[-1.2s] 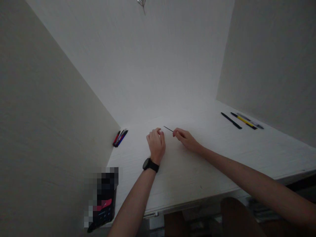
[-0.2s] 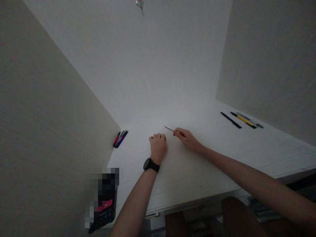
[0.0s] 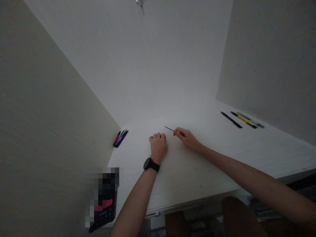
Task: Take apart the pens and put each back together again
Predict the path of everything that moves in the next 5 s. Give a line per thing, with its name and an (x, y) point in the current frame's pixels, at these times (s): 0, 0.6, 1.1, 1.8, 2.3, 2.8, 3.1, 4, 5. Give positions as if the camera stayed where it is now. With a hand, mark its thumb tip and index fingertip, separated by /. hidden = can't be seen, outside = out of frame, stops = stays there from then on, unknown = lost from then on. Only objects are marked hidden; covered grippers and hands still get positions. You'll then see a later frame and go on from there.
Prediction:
yellow pen barrel: hidden hidden (174, 144) (175, 141) (174, 138) (167, 134) (168, 134) (173, 139) (181, 133)
thin ink refill: (169, 129) (167, 137) (166, 137) (171, 138) stops
black pen clicker with clip: hidden hidden hidden hidden (181, 142) (176, 134) (177, 134) (187, 134) (187, 135)
left hand: (164, 138)/(164, 138) (165, 134)/(166, 138) (163, 134)/(165, 140) (159, 132)/(161, 137) (171, 136)/(172, 136) (160, 133)/(161, 135) (160, 133)/(161, 139) (166, 135)/(166, 141) (160, 132)/(162, 133)
right hand: (175, 132)/(175, 136) (169, 139)/(175, 145) (169, 145)/(173, 148) (171, 140)/(175, 141) (172, 134)/(176, 132) (174, 133)/(173, 139) (175, 133)/(174, 135) (186, 134)/(188, 133) (185, 127)/(182, 130)

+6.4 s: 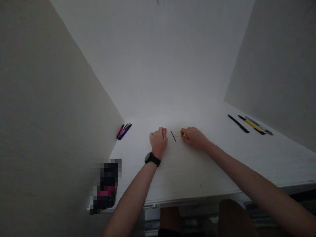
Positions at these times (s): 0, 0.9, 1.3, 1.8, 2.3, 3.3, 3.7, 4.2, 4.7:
left hand: (164, 129)/(164, 132) (151, 131)/(150, 137) (152, 132)/(150, 137) (152, 132)/(151, 138) (154, 132)/(153, 138) (154, 132)/(152, 138) (154, 131)/(153, 137) (153, 129)/(153, 136) (171, 132)/(170, 131)
right hand: (182, 135)/(182, 135) (194, 121)/(196, 127) (195, 117)/(196, 126) (196, 117)/(195, 126) (194, 118)/(195, 127) (191, 119)/(194, 128) (187, 122)/(188, 126) (177, 134)/(178, 135) (182, 126)/(181, 127)

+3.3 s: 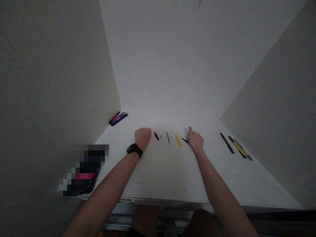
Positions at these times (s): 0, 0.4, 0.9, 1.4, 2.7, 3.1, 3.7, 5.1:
yellow pen barrel: (178, 140) (178, 140) (178, 140) (178, 140) hidden hidden hidden (173, 133)
left hand: (151, 128)/(147, 133) (151, 127)/(147, 133) (152, 125)/(148, 132) (168, 133)/(167, 132) (165, 130)/(166, 131) (166, 131)/(165, 132) (167, 131)/(166, 133) (164, 129)/(168, 125)
right hand: (190, 127)/(188, 136) (185, 128)/(184, 132) (172, 137)/(173, 138) (180, 131)/(178, 132) (172, 132)/(172, 132) (170, 134)/(169, 134) (169, 134)/(169, 134) (174, 133)/(173, 134)

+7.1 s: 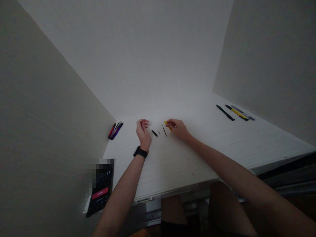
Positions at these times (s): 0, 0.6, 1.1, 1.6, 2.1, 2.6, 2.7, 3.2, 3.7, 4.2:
yellow pen barrel: (168, 124) (173, 117) (170, 120) (164, 126) (164, 127) (164, 126) (164, 126) (164, 128) (152, 125) (155, 125)
black pen clicker with clip: (184, 127) (184, 127) (184, 127) (184, 127) (184, 127) (184, 127) (184, 127) (184, 127) (180, 127) (166, 128)
left hand: (143, 122)/(146, 120) (157, 124)/(158, 124) (159, 124)/(160, 125) (156, 125)/(158, 125) (158, 126)/(160, 127) (159, 126)/(161, 127) (159, 126)/(161, 127) (162, 127)/(162, 126) (150, 123)/(150, 116) (153, 124)/(152, 123)
right hand: (166, 123)/(165, 125) (171, 117)/(171, 119) (169, 119)/(168, 122) (164, 127)/(162, 128) (164, 128)/(162, 129) (164, 128)/(162, 129) (164, 128)/(162, 129) (163, 128)/(164, 126) (180, 126)/(181, 125) (168, 128)/(166, 128)

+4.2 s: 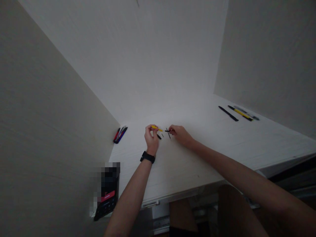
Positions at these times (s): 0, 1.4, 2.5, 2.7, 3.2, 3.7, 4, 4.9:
yellow pen barrel: (157, 128) (177, 112) (169, 125) (168, 127) (167, 127) (167, 129) (170, 124) (171, 122)
thin ink refill: (169, 133) (168, 131) (148, 126) (150, 126) (156, 126) (158, 128) (162, 122) (163, 118)
small pen spring: (163, 135) (163, 135) (163, 135) (163, 135) (163, 135) (163, 135) (163, 135) (156, 130)
black pen clicker with clip: (169, 131) (180, 119) (176, 125) (176, 127) (175, 128) (175, 129) (177, 126) (177, 125)
left hand: (156, 127)/(155, 127) (173, 135)/(171, 136) (152, 125)/(154, 125) (154, 125)/(156, 126) (159, 125)/(161, 125) (156, 125)/(159, 120) (157, 125)/(159, 124) (153, 126)/(155, 128)
right hand: (170, 131)/(168, 131) (179, 117)/(179, 118) (173, 125)/(171, 127) (172, 127)/(170, 128) (171, 128)/(169, 128) (170, 130)/(169, 130) (172, 127)/(170, 126) (173, 124)/(171, 124)

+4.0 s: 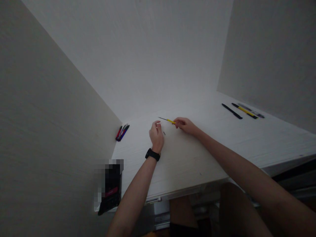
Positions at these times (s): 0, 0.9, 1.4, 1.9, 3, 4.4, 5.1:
black pen grip tip: (161, 134) (161, 134) (161, 134) (161, 134) hidden (155, 124) (155, 124)
small pen spring: (164, 133) (158, 128) (155, 125) (156, 125) hidden hidden hidden
left hand: (160, 123)/(161, 122) (155, 124)/(157, 125) (150, 124)/(154, 125) (152, 123)/(155, 125) (165, 124)/(158, 119) (154, 122)/(152, 124) (154, 122)/(152, 124)

